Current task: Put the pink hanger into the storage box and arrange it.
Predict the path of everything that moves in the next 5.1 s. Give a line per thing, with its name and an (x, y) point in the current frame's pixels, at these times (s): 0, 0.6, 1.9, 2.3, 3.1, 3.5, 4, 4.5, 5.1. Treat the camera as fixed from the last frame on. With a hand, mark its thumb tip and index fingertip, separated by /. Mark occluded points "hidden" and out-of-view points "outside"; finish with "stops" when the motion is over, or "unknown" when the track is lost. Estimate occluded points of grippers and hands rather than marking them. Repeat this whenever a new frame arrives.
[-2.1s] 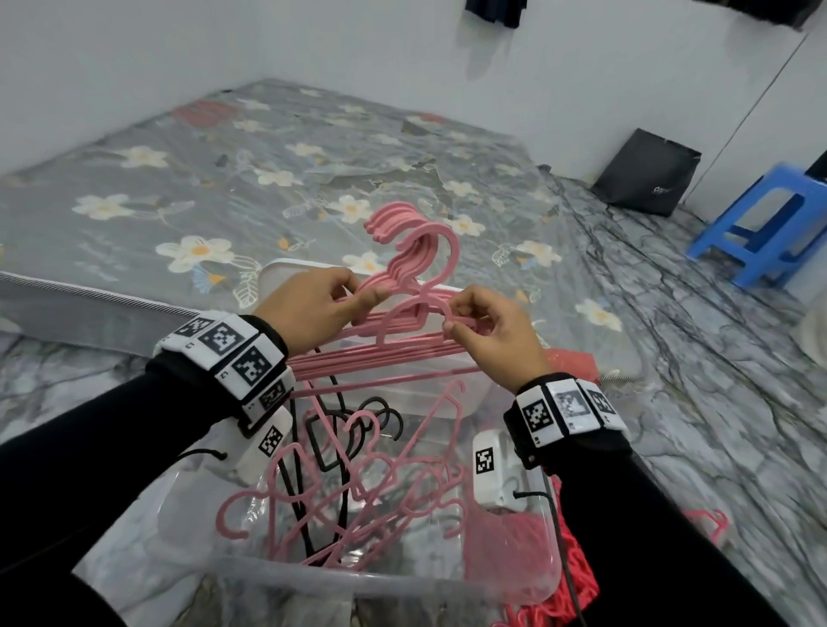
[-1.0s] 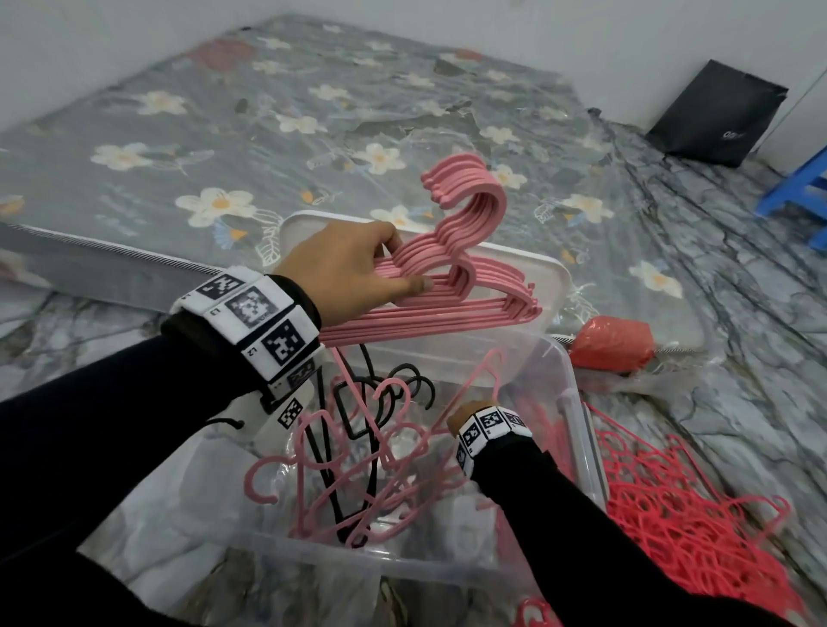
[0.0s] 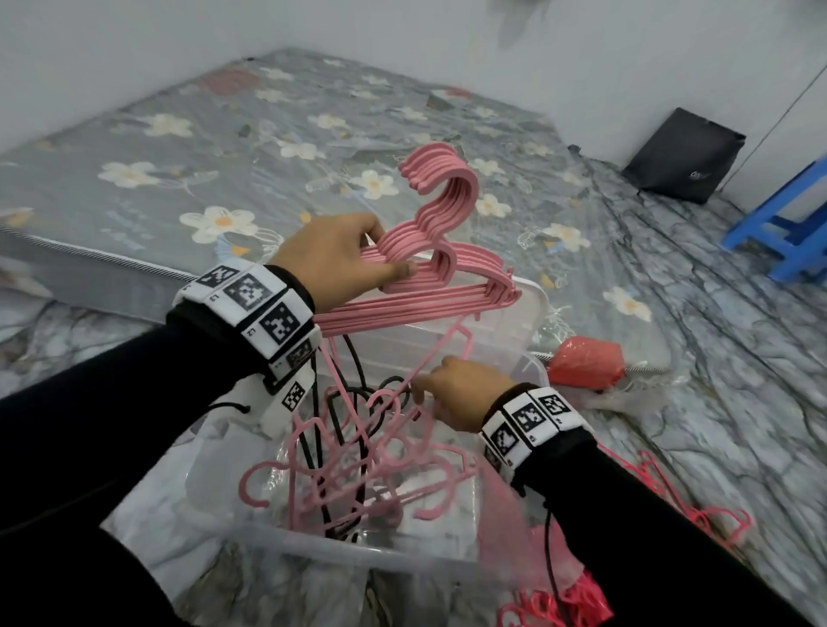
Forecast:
stack of pink hangers: (411, 269) (405, 283) (399, 312) (382, 312) (401, 279) (410, 261) (411, 241) (419, 307) (406, 263)
pink hanger: (403, 433) (438, 303) hidden hidden hidden hidden hidden hidden hidden
pink hanger: (388, 465) (388, 465) (388, 465) (388, 465) (386, 432) (439, 383) (442, 383) (435, 309) hidden
left hand: (420, 263)/(384, 259) (413, 269)/(376, 268) (399, 297)/(359, 299) (386, 309)/(348, 290) (405, 279)/(370, 260) (402, 259)/(372, 260) (405, 232)/(371, 247) (422, 276)/(391, 298) (396, 268)/(372, 255)
right hand: (430, 401)/(413, 396) (481, 300)/(471, 305) (455, 330)/(469, 283) (430, 390)/(480, 352) (399, 405)/(396, 402) (460, 354)/(450, 359) (463, 353)/(449, 359) (464, 284)/(462, 277) (382, 424)/(377, 424)

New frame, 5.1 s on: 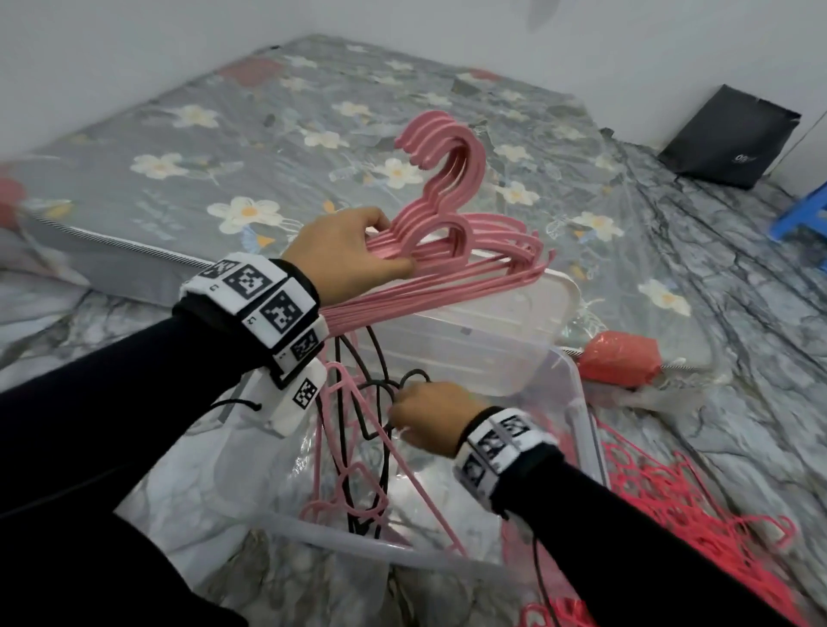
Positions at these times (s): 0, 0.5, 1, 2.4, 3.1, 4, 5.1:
stack of pink hangers: (433, 255) (432, 261) (433, 257) (451, 281) (435, 260) (430, 249) (462, 230)
pink hanger: (363, 485) (348, 441) (355, 434) (471, 287) hidden hidden hidden
black hanger: (362, 420) (362, 420) (362, 420) (362, 420) (378, 421) (351, 411) (485, 413)
left hand: (422, 260)/(397, 246) (425, 270)/(399, 248) (427, 265)/(399, 244) (457, 305)/(424, 266) (420, 270)/(401, 245) (414, 260)/(396, 233) (444, 241)/(418, 216)
right hand: (405, 419)/(399, 419) (342, 480)/(336, 471) (356, 479)/(351, 469) (501, 281)/(516, 284) (396, 405)/(391, 398) (343, 393)/(341, 377) (554, 399)/(540, 384)

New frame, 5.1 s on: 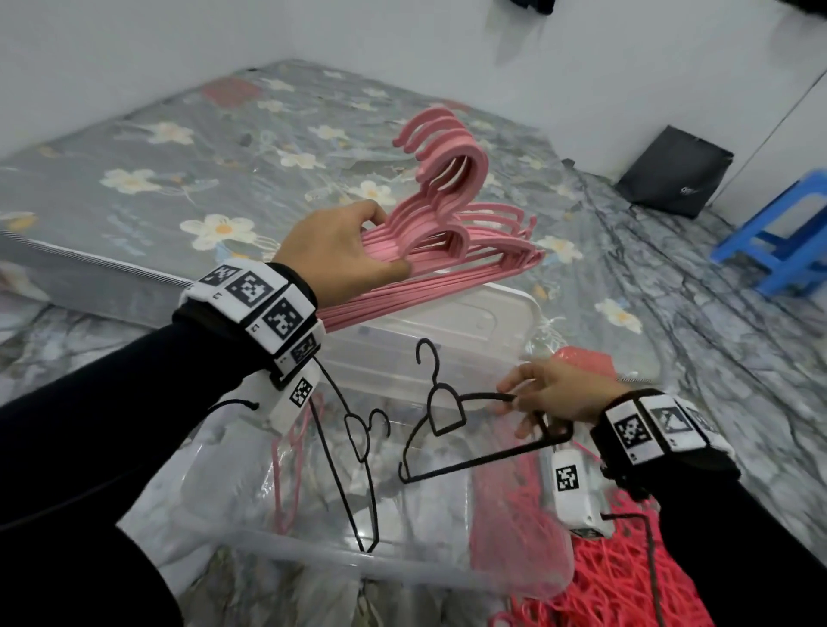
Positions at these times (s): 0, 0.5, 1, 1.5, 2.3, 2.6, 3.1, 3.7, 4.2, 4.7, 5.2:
stack of pink hangers: (429, 252) (423, 260) (419, 280) (421, 301) (391, 290) (392, 271) (385, 260) (411, 257) (427, 274) (421, 290) (421, 295)
black hanger: (450, 420) (456, 385) (453, 295) (437, 305) (396, 289) (397, 269) (387, 255) (413, 253) (432, 273) (428, 289) (431, 293)
black hanger: (354, 443) (354, 443) (354, 443) (354, 443) (354, 443) (354, 443) (334, 441) (413, 432) (448, 465) (427, 486) (465, 310)
left hand: (413, 262)/(389, 239) (410, 267)/(383, 240) (414, 276)/(378, 261) (418, 307)/(391, 283) (331, 275)/(333, 263) (333, 251)/(335, 240) (322, 245)/(331, 230) (358, 244)/(356, 236) (381, 258)/(369, 249) (400, 308)/(364, 267) (411, 305)/(366, 275)
right hand: (516, 409)/(503, 395) (529, 362)/(540, 365) (529, 287)/(542, 291) (474, 312)/(493, 252) (460, 310)/(485, 287) (379, 388)/(379, 380) (286, 380)/(318, 355) (472, 365)/(479, 361) (536, 393)/(525, 388) (449, 414)/(453, 412) (536, 316)/(535, 321)

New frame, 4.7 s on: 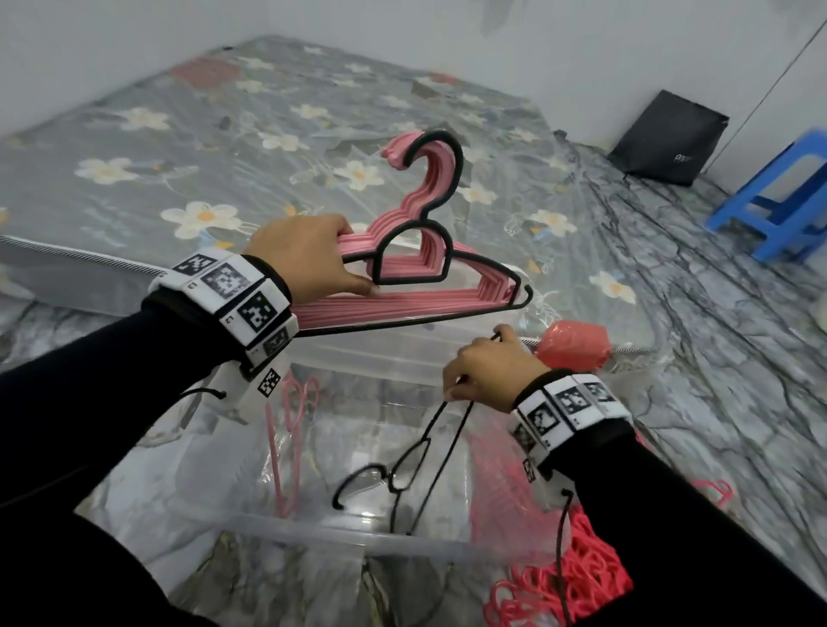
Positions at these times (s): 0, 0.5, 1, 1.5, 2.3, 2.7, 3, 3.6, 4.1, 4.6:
stack of pink hangers: (407, 268) (407, 272) (421, 283) (424, 305) (337, 245) (339, 232) (337, 231) (375, 246) (381, 265) (377, 257)
black hanger: (416, 463) (445, 283) (443, 283) (434, 305) (339, 241) (339, 230) (337, 228) (379, 246) (387, 267) (382, 258)
pink hanger: (287, 427) (287, 427) (287, 427) (287, 427) (287, 427) (278, 420) (308, 413) (435, 448) (419, 460) (418, 347)
left hand: (386, 286)/(348, 247) (396, 282)/(350, 254) (412, 303)/(370, 273) (377, 308)/(376, 290) (276, 247)/(276, 231) (275, 237)/(280, 221) (275, 238)/(279, 221) (327, 249)/(321, 231) (343, 269)/(327, 249) (346, 267)/(324, 245)
right hand: (442, 391)/(446, 390) (525, 289)/(525, 294) (521, 277)/(525, 278) (477, 302)/(480, 256) (368, 368)/(381, 367) (238, 369)/(279, 340) (323, 322)/(333, 324) (478, 366)/(469, 360) (421, 393)/(420, 387) (513, 317)/(509, 320)

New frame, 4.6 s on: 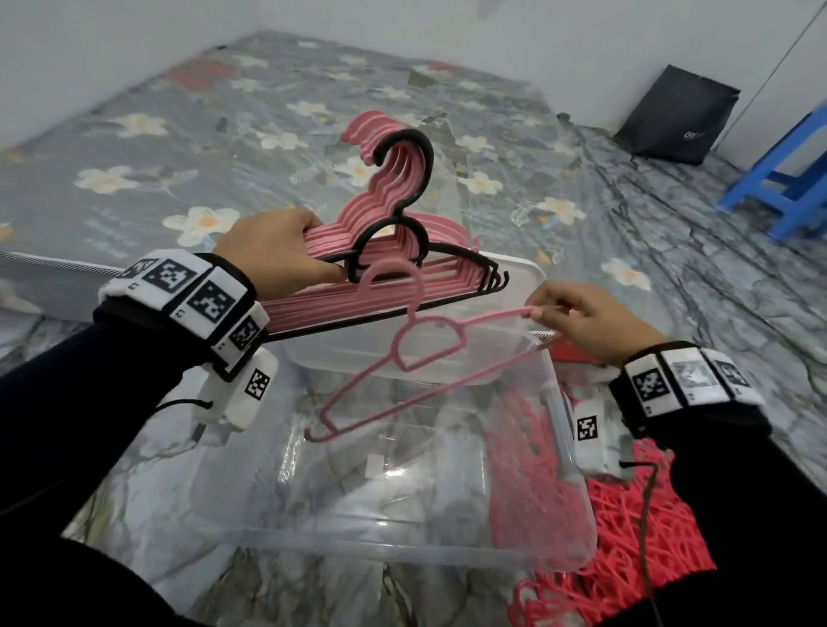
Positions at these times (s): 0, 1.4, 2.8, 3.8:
stack of pink hangers: (385, 259) (410, 286) (440, 339) (407, 433)
black hanger: (390, 260) (409, 290) (430, 337) hidden
pink hanger: (430, 349) (442, 271) (456, 334) (409, 427)
left hand: (353, 271)/(329, 248) (354, 305)/(355, 282) (392, 326)/(409, 295) (351, 411)/(357, 413)
right hand: (529, 315)/(525, 319) (557, 287)/(550, 259) (505, 325)/(491, 315) (437, 431)/(435, 428)

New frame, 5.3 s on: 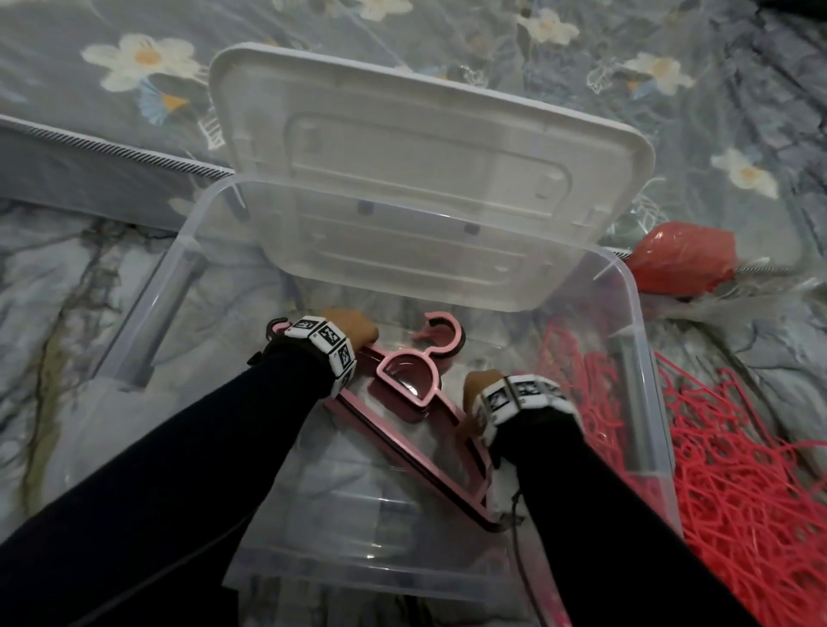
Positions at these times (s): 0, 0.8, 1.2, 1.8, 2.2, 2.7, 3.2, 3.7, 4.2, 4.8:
pink hanger: (407, 383) (419, 373) (424, 365) (434, 370) (436, 358) (437, 345) (444, 326) (409, 370) (406, 383) (406, 378)
left hand: (353, 344)/(363, 337) (355, 329)/(366, 324) (339, 309)/(353, 295) (298, 320)/(291, 316) (294, 339)/(285, 334) (302, 331)/(291, 317) (289, 323)/(283, 314) (314, 318)/(329, 300) (357, 337)/(364, 331) (377, 345)/(382, 342)
right hand: (458, 419)/(470, 406) (478, 423)/(483, 423) (475, 429)/(482, 425) (497, 411)/(490, 401) (504, 406)/(494, 387) (504, 382)/(494, 371) (516, 350)/(507, 347) (456, 405)/(449, 398) (443, 398)/(439, 384) (433, 400)/(436, 390)

